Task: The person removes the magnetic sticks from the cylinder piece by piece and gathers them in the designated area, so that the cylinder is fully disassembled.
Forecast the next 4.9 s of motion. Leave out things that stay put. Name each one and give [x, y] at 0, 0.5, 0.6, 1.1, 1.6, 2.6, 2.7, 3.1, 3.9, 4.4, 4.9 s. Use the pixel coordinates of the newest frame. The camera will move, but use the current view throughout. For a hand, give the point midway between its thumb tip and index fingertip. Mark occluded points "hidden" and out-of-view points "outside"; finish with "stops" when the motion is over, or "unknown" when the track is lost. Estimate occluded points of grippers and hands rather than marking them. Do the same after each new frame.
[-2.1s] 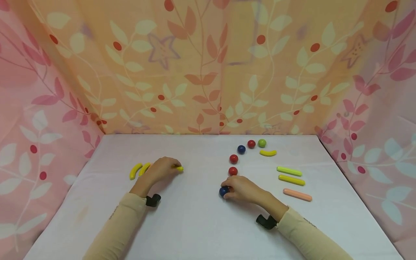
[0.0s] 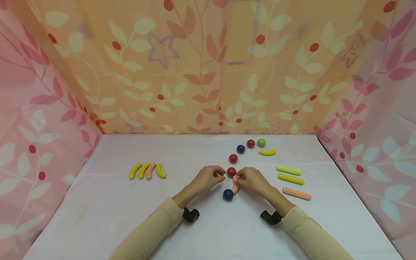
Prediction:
red magnetic ball: [231, 172] [229, 173] [228, 173] [219, 165] [208, 152] [202, 148] stops
blue magnetic ball: [228, 194] [232, 196] [234, 197] [235, 198] [235, 198] [235, 198] [235, 198] [235, 198] [221, 190] [220, 189] [217, 184]
pink curved magnetic stick: [235, 184] [236, 185] [236, 186] [235, 186] [235, 185] [234, 185] [234, 185] [235, 187] [232, 189] [230, 190] [227, 189]
left hand: [225, 178] [230, 173] [230, 174] [221, 165] [209, 152] [201, 146] [200, 148] [203, 156] [224, 191] [223, 189] [220, 185]
right hand: [235, 181] [233, 182] [232, 182] [230, 182] [229, 182] [230, 182] [230, 181] [232, 186] [230, 191] [229, 193] [224, 192]

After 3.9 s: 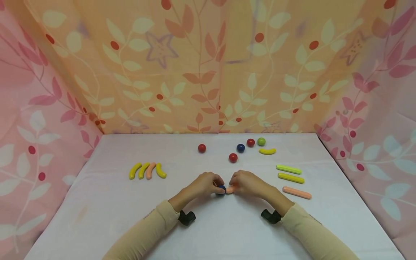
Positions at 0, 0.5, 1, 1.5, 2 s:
blue magnetic ball: [221, 190] [220, 188] [217, 183] [198, 161] [186, 149]
left hand: [224, 190] [223, 189] [219, 185] [201, 163] [187, 148]

